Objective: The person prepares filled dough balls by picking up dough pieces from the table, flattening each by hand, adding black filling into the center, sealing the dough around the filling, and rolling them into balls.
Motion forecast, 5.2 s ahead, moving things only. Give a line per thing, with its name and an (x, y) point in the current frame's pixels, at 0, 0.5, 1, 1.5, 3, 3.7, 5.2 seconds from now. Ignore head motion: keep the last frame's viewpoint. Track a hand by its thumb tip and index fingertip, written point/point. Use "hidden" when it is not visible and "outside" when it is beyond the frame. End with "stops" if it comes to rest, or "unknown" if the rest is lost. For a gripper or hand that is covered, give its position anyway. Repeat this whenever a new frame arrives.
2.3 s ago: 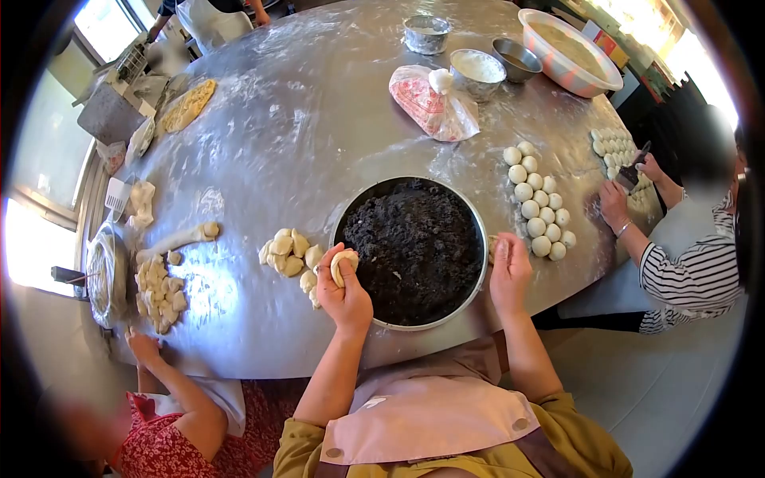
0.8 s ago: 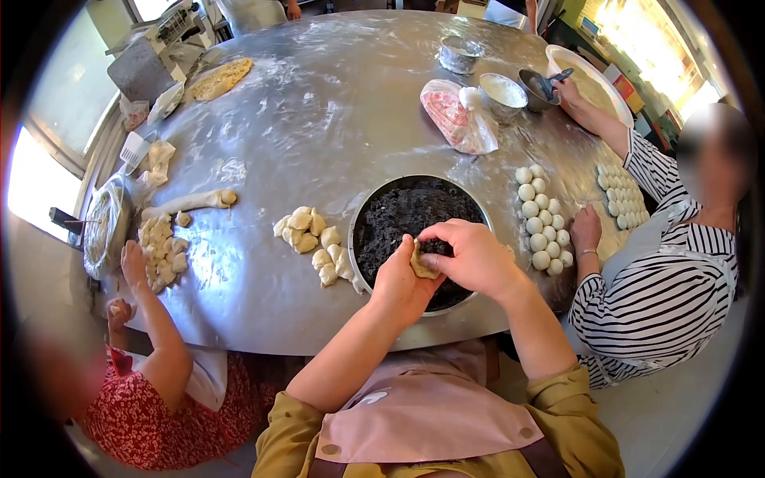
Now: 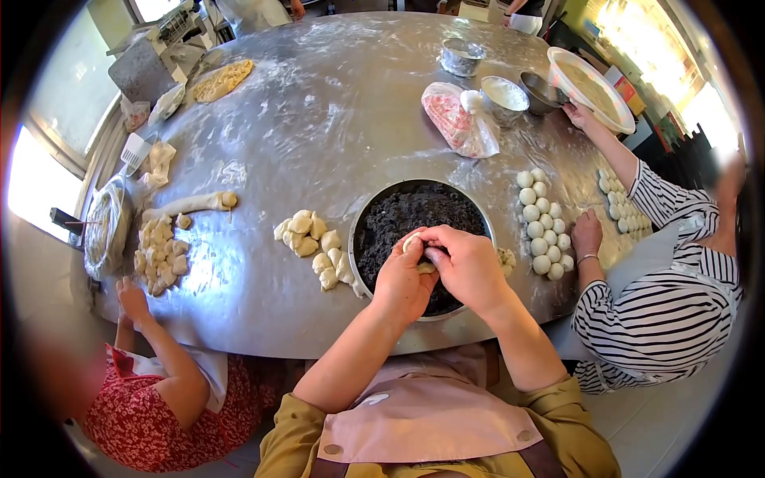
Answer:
pale dough piece: (420, 255) (417, 254) (407, 254) (424, 268) hidden hidden (423, 290)
left hand: (414, 237)/(425, 228) (403, 237)/(414, 232) (401, 236)/(409, 229) (421, 250)/(429, 241) (423, 262)/(431, 242) (410, 282)/(421, 223) (431, 290)/(431, 275)
right hand: (432, 251)/(425, 231) (441, 241)/(439, 231) (425, 259)/(424, 239) (409, 283)/(425, 238) (434, 254)/(424, 245) (430, 248)/(425, 265) (422, 296)/(425, 280)

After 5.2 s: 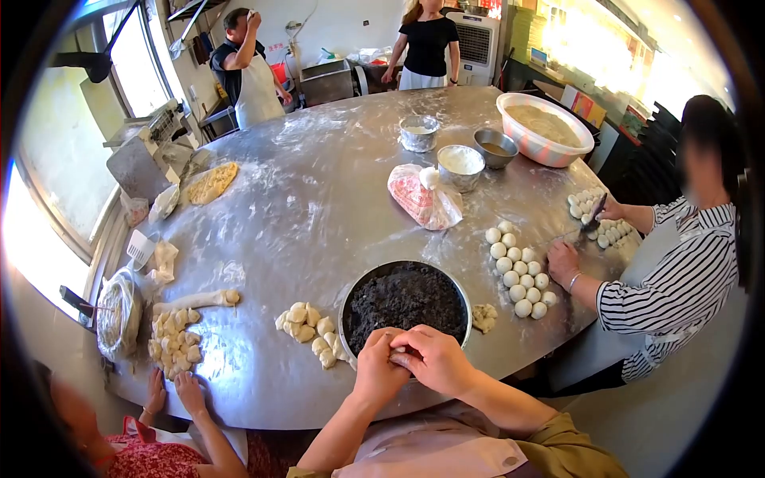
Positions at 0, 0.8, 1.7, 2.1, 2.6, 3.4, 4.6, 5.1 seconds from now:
pale dough piece: (399, 354) (408, 383) (383, 359) (330, 343) (258, 344) (441, 305) hidden hidden
pale dough piece: hidden hidden hidden hidden hidden hidden (326, 355) (311, 367)
left hand: (408, 353)/(405, 340) (391, 347)/(401, 382) (382, 343)/(400, 331) (304, 339)/(330, 309) (243, 341)/(245, 310) (432, 293)/(434, 276) (335, 365)/(315, 346) (312, 372)/(309, 359)
right hand: (398, 358)/(397, 345) (470, 329)/(467, 316) (399, 335)/(383, 339) (348, 322)/(339, 337) (266, 328)/(273, 348) (444, 287)/(428, 300) (478, 250)/(479, 238) (434, 284)/(433, 267)

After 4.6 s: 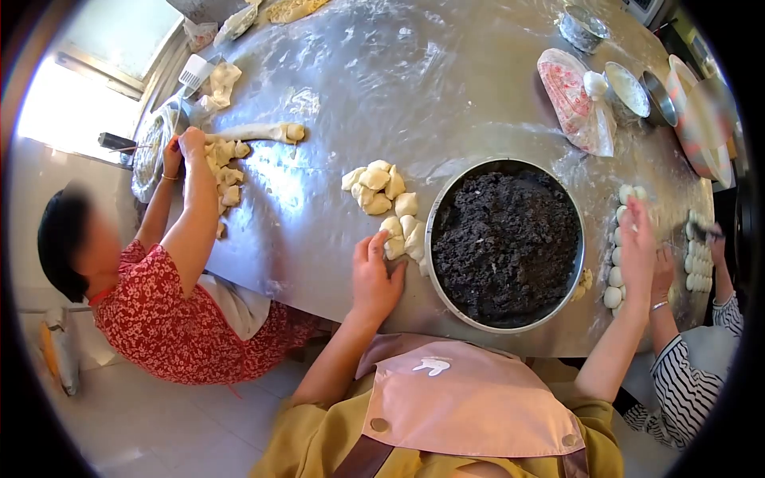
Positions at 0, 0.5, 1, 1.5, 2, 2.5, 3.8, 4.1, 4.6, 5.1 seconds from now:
pale dough piece: (393, 247) (368, 256) (337, 250) (341, 254) (345, 258) (346, 272) (502, 263) (505, 264) (493, 244) (507, 259)
pale dough piece: (391, 227) (381, 239) (394, 247) stops
left hand: (399, 262)/(383, 232) (368, 264)/(369, 244) (349, 255)/(335, 238) (342, 244)/(334, 226) (356, 257)/(340, 232) (340, 261)/(353, 246) (492, 229)/(515, 225) (499, 230)/(511, 220) (487, 221)/(503, 213) (494, 231)/(520, 232)
right hand: (624, 216)/(628, 200) (571, 230)/(579, 206) (592, 239)/(597, 221) (579, 221)/(586, 202) (540, 225)/(542, 200) (519, 245)/(518, 221) (517, 267)/(518, 234) (517, 260)/(514, 230) (534, 248)/(539, 227) (489, 292)/(526, 222)

